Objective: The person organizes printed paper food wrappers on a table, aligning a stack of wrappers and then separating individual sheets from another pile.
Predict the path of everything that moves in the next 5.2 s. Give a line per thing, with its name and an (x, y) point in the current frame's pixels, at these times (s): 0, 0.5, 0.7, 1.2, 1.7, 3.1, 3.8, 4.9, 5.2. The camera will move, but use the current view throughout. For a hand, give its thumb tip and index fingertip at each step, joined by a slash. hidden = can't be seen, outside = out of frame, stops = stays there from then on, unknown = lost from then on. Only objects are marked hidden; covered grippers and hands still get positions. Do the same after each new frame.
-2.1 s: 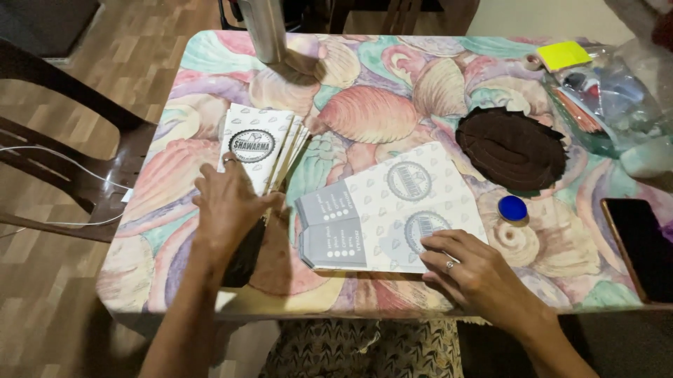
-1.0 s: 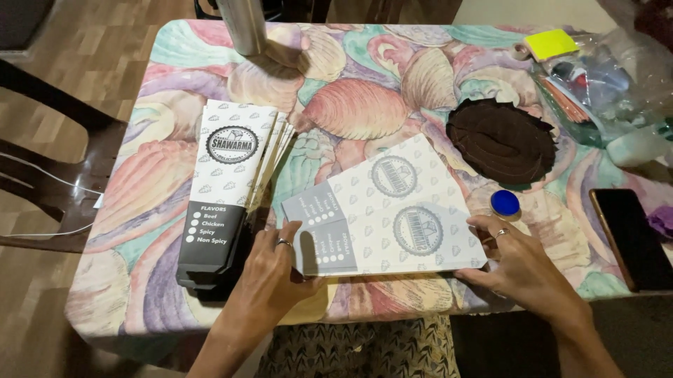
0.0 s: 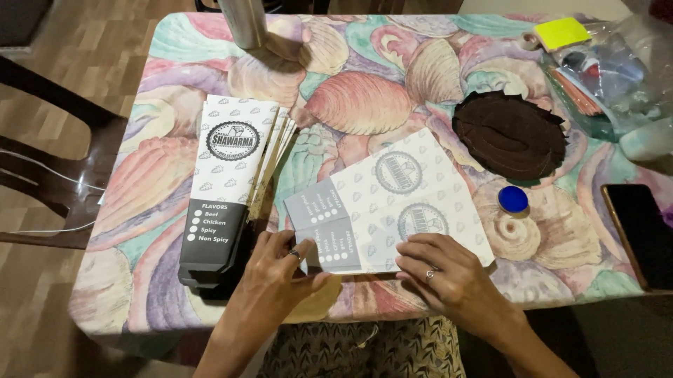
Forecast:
left hand: (327, 279)/(311, 248) (321, 279)/(312, 248) (320, 278)/(311, 247) (321, 278)/(311, 247) (321, 275)/(311, 245) (320, 280)/(311, 244) (319, 276)/(311, 246) (328, 276)/(329, 260) (327, 270)/(327, 261)
right hand: (397, 278)/(396, 258) (391, 279)/(394, 262) (392, 279)/(392, 261) (397, 276)/(396, 263) (390, 277)/(393, 264) (385, 270)/(389, 262) (381, 272)/(389, 264) (382, 271)/(387, 263) (368, 277)/(369, 263)

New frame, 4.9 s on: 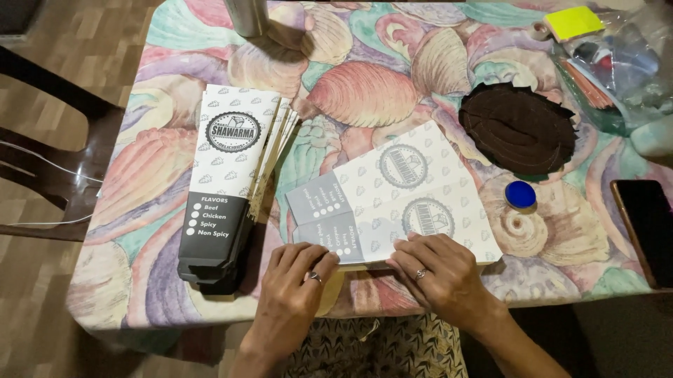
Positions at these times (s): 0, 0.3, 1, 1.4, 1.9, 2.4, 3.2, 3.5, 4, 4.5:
left hand: (332, 269)/(333, 253) (331, 262)/(331, 253) (324, 266)/(318, 261) (316, 253)/(310, 253) (320, 246)/(310, 254) (330, 263)/(334, 249) (374, 294)/(369, 253) (403, 315)/(384, 250) (397, 334)/(405, 249) (393, 332)/(406, 247)
right hand: (388, 264)/(393, 256) (373, 270)/(374, 256) (369, 272)/(370, 254) (366, 257)/(373, 252) (362, 250)/(367, 249) (365, 253)/(366, 255) (398, 252)/(401, 249) (398, 255)/(403, 253) (432, 253)/(434, 244) (441, 252)/(452, 249)

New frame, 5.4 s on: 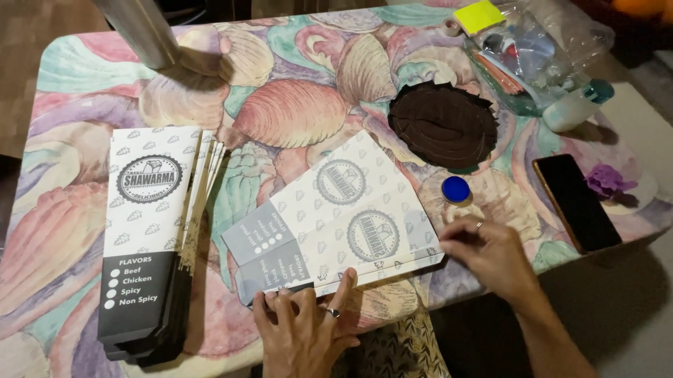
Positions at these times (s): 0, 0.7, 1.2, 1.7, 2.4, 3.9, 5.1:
printed shawarma paper wrapper: (336, 222) (334, 221) (334, 223) (335, 225) (323, 229) (329, 233) (328, 237)
small jar with blue lid: (455, 190) (394, 264) (398, 272) (385, 274) (302, 299) (299, 292) (206, 321)
left hand: (362, 350)/(349, 270) (359, 351)/(345, 271) (358, 351)/(345, 273) (359, 352)/(345, 275) (347, 342)/(289, 299) (322, 303)/(306, 293) (257, 322)/(264, 328)
right hand: (445, 248)/(442, 242) (386, 285)/(383, 264) (389, 293)/(386, 273) (375, 295)/(373, 274) (292, 320)/(290, 294) (341, 298)/(334, 289) (330, 302)/(332, 289)

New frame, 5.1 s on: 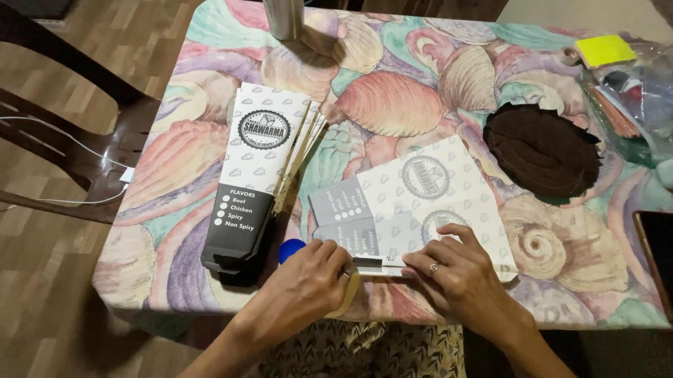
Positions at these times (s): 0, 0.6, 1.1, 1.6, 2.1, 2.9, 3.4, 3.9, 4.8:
printed shawarma paper wrapper: (412, 215) (412, 212) (408, 209) (410, 208) (416, 222) (413, 227) stops
left hand: (326, 273)/(332, 279) (382, 290)/(372, 272) (396, 282)/(377, 243) (406, 282)/(380, 240) (397, 278)/(374, 248) (349, 257)/(356, 241) (347, 256)/(353, 247) (352, 254)/(368, 236) (365, 262)/(379, 251)
right hand: (401, 273)/(405, 261) (413, 260)/(413, 255) (390, 260)/(390, 248) (382, 160)/(387, 157) (399, 253)/(399, 242) (401, 262)/(396, 250) (489, 276)/(484, 263) (484, 264)/(483, 257) (482, 269)/(481, 265)

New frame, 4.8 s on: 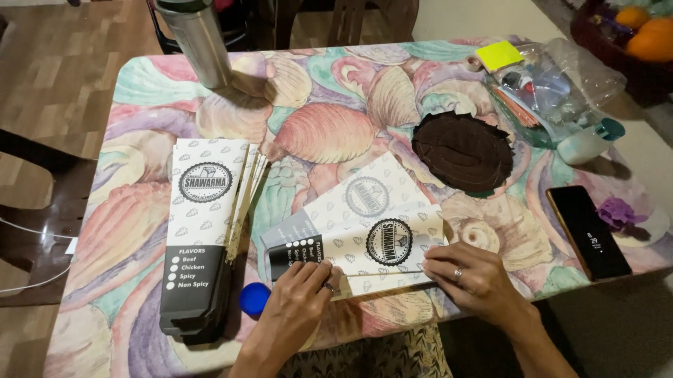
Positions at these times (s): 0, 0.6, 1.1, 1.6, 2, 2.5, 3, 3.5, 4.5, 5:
printed shawarma paper wrapper: (362, 247) (358, 241) (354, 246) (362, 244) (369, 245) (342, 248) (364, 245) (350, 248) (356, 240) (316, 208)
small jar with blue lid: (254, 299) (254, 299) (254, 299) (240, 284) (310, 235) (377, 203) (250, 254) (400, 194) (455, 199) (455, 203)
left hand: (324, 286)/(334, 273) (350, 297)/(343, 280) (396, 318)/(364, 265) (369, 280)/(371, 262) (383, 295)/(384, 285) (355, 277)/(353, 268) (386, 334)/(382, 295) (357, 289)/(363, 266) (334, 288)/(361, 254) (275, 212)/(300, 177)
right hand: (426, 271)/(423, 267) (426, 267)/(419, 258) (429, 269)/(407, 266) (235, 314)/(230, 295) (322, 260)/(290, 246) (386, 228)/(366, 214) (256, 261)/(238, 269) (408, 216)/(392, 204) (452, 206)/(446, 186) (453, 212)/(447, 190)

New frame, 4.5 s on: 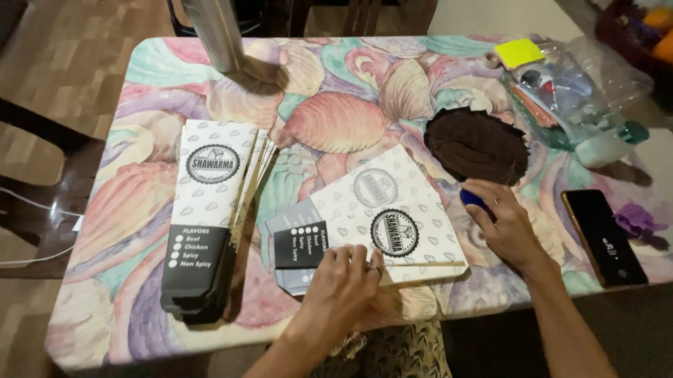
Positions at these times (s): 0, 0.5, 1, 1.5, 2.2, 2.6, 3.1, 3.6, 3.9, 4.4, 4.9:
printed shawarma paper wrapper: (368, 237) (332, 200) (204, 218) (195, 214) stops
printed shawarma paper wrapper: (365, 193) (365, 193) (365, 193) (365, 233) stops
left hand: (343, 284)/(372, 252) (289, 203)/(317, 167) (249, 234)/(170, 200) (302, 255)/(272, 218) (344, 298)/(335, 296) (347, 295)/(339, 289) (339, 292)/(339, 282) (347, 297)/(337, 286) (348, 298)/(339, 285) (334, 294)/(337, 284) (339, 301)/(344, 281)
right hand: (469, 207)/(464, 186) (469, 214)/(465, 191) (472, 217)/(468, 196) (397, 295)/(397, 276) (395, 290)/(392, 277) (393, 295)/(392, 278) (395, 291)/(390, 276) (395, 286)/(391, 275) (394, 285)/(390, 276) (384, 291)/(386, 275) (383, 283)/(381, 272)

